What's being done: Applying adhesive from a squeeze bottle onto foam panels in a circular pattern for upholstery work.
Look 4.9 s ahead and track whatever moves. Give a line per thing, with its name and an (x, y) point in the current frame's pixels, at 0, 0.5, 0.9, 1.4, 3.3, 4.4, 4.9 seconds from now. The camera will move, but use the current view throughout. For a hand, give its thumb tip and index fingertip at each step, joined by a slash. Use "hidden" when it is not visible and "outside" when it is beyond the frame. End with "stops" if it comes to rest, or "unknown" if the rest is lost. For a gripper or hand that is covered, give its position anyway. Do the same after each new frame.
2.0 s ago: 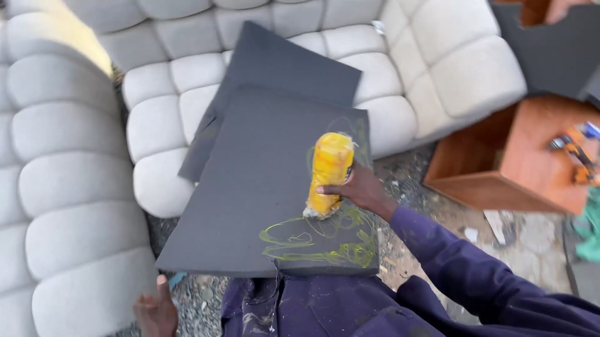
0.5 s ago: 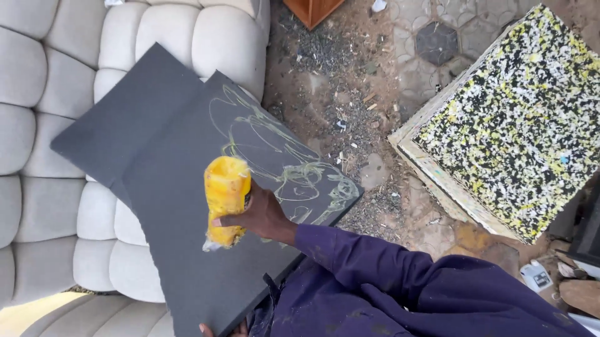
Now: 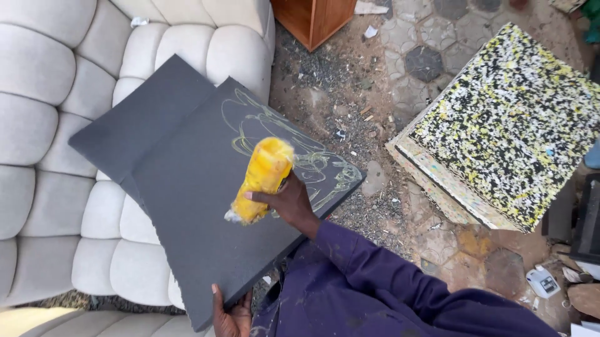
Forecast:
yellow glue squeeze bottle: (262, 180) (265, 210) (256, 195) (268, 175) (231, 208) (176, 245) (202, 253)
dark grey foam panel: (234, 197) (228, 205) (225, 197) (216, 195) (221, 197) (214, 209) (200, 226)
left hand: (212, 287)/(212, 279) (221, 292)/(225, 288) (217, 290)/(218, 291) (222, 286)/(230, 282) (248, 314)/(240, 308) (258, 274)/(254, 280) (242, 284)/(242, 295)
right hand: (247, 196)/(263, 171) (249, 227)/(265, 202) (241, 211)/(257, 188) (255, 198)/(267, 178) (219, 215)/(234, 197) (168, 275)/(175, 238) (190, 283)/(203, 243)

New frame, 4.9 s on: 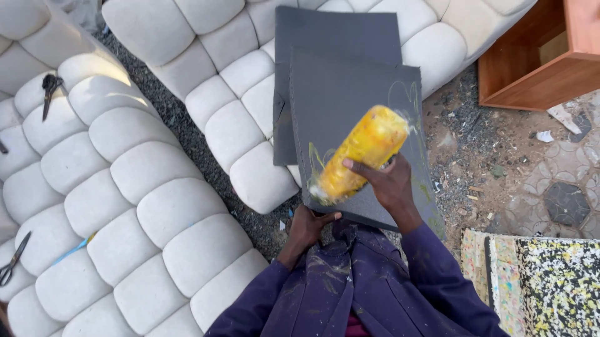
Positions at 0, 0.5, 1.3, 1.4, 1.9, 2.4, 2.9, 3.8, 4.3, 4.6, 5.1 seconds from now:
yellow glue squeeze bottle: (363, 154) (395, 166) (410, 173) (418, 176) (425, 168) (409, 149) (409, 153) (426, 182) (417, 178) (413, 179) (406, 167)
left hand: (342, 205)/(331, 211) (325, 215)/(319, 200) (319, 207)/(306, 194) (313, 205)/(301, 192) (310, 211)/(297, 198) (319, 217)/(306, 209) (330, 212)/(317, 205) (324, 232)/(308, 219) (335, 226)/(313, 205) (325, 231)/(310, 218) (339, 226)/(322, 212)
right hand: (341, 165)/(363, 150) (378, 172)/(402, 165) (392, 173)/(414, 173) (399, 178)/(421, 180) (407, 166)/(425, 170) (397, 145)/(414, 149) (402, 146)/(413, 152) (418, 173)/(428, 183) (408, 170)/(418, 178) (399, 174)/(416, 178) (393, 163)/(407, 164)

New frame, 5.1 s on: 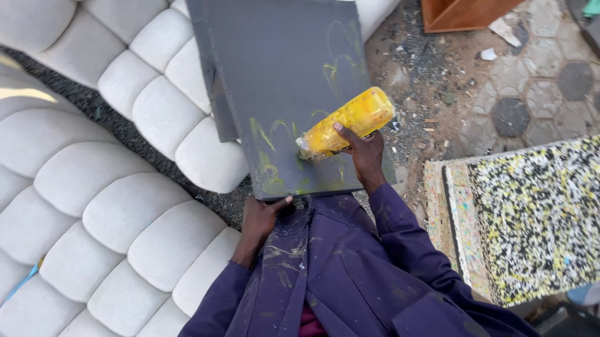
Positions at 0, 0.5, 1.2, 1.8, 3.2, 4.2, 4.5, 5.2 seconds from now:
yellow glue squeeze bottle: (347, 123) (289, 25) (281, 82) (377, 113) (435, 147) (413, 76) (346, 81) (325, 59)
dark grey foam panel: (291, 98) (306, 92) (303, 95) (306, 103) (321, 91) (245, 96) (260, 109) (259, 104)
left hand: (292, 198)/(275, 186) (299, 203)/(277, 190) (300, 202)/(288, 209) (330, 196)/(323, 182) (294, 76)/(281, 89) (259, 134)/(250, 140) (269, 149)/(270, 155) (282, 154)/(271, 173)
right hand: (331, 122)/(349, 118) (276, 24)/(297, 21) (267, 88)/(287, 78) (360, 119)/(381, 111) (419, 143)/(435, 151) (391, 76)/(415, 77) (328, 86)/(355, 77) (314, 62)/(328, 58)

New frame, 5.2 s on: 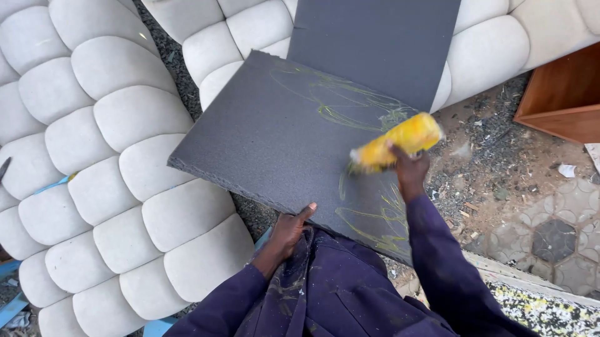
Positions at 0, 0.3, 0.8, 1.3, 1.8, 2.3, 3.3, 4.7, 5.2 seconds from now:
yellow glue squeeze bottle: (397, 143) (371, 127) (349, 117) (364, 138) (344, 165) (360, 198) (408, 175) (399, 178) (323, 179)
dark grey foam panel: (314, 150) (305, 144) (306, 147) (305, 148) (299, 152) (309, 161) (319, 159) (315, 164) (282, 195)
left hand: (313, 212)/(294, 214) (311, 214)/(289, 211) (309, 217)/(296, 215) (314, 208)/(290, 198) (317, 220)/(306, 191) (313, 221)/(309, 220) (311, 220)/(307, 223) (216, 170)/(221, 159) (230, 217)/(240, 207)
right hand: (385, 142)/(400, 141) (371, 119)/(382, 120) (348, 105)/(356, 108) (352, 134)/(362, 135) (331, 164)/(352, 155) (343, 199)/(372, 191) (394, 175)/(411, 179) (388, 178)/(407, 175) (310, 179)/(334, 180)

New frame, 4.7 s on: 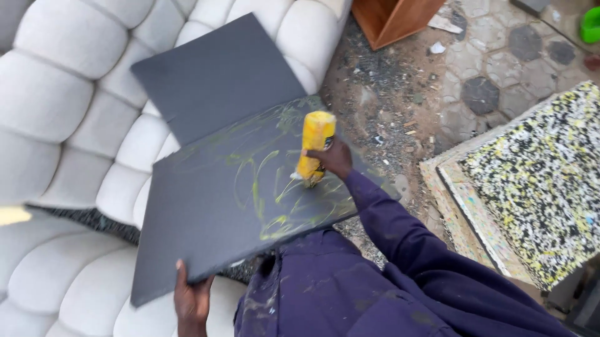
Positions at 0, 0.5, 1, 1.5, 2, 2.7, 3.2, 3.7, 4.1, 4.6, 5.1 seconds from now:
yellow glue squeeze bottle: (315, 147) (258, 194) (240, 228) (198, 234) (147, 255) (190, 247) (193, 244) (180, 249) (186, 242) (229, 231) (269, 212)
dark grey foam panel: (255, 192) (215, 258) (228, 242) (232, 230) (233, 220) (234, 218) (238, 217) (212, 239) (215, 234) (227, 221) (229, 224)
left hand: (180, 262)/(182, 252) (206, 282)/(219, 271) (232, 285)/(232, 274) (248, 267)/(240, 260) (251, 268)/(250, 272) (249, 262)/(248, 271) (249, 261)/(247, 261) (233, 271)/(233, 278) (237, 276)/(232, 270) (242, 267)/(240, 266) (234, 270)/(229, 262)
right hand: (306, 154)/(319, 140) (247, 202)/(268, 188) (227, 236)/(251, 215) (181, 251)/(201, 224) (128, 274)/(151, 242) (170, 267)/(195, 234) (173, 261)/(199, 228) (155, 269)/(185, 232) (166, 261)/(195, 229) (211, 246)/(234, 221) (254, 221)/(277, 204)

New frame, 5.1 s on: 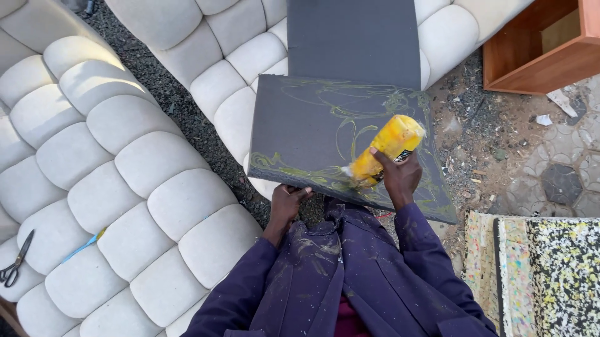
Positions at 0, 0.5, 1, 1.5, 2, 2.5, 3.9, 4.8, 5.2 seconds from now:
yellow glue squeeze bottle: (384, 150) (382, 139) (405, 146) (394, 156) (408, 162) (490, 151) (379, 123) (334, 100) (276, 90)
dark grey foam panel: (342, 142) (347, 140) (365, 134) (352, 155) (356, 156) (397, 102) (312, 144) (310, 148) (317, 143)
left hand: (308, 189)/(301, 183) (333, 189)/(322, 179) (343, 200)/(354, 193) (276, 168)/(282, 173) (308, 155)/(298, 159) (358, 121)/(357, 94) (285, 186)/(276, 185) (305, 191)/(292, 182) (314, 190)/(299, 182)
right hand: (370, 150)/(393, 148) (365, 140)/(390, 137) (393, 146)/(416, 137) (379, 155)/(404, 153) (392, 160)/(416, 162) (471, 144)/(494, 156) (365, 122)/(381, 119) (322, 93)/(337, 93) (268, 89)/(283, 85)

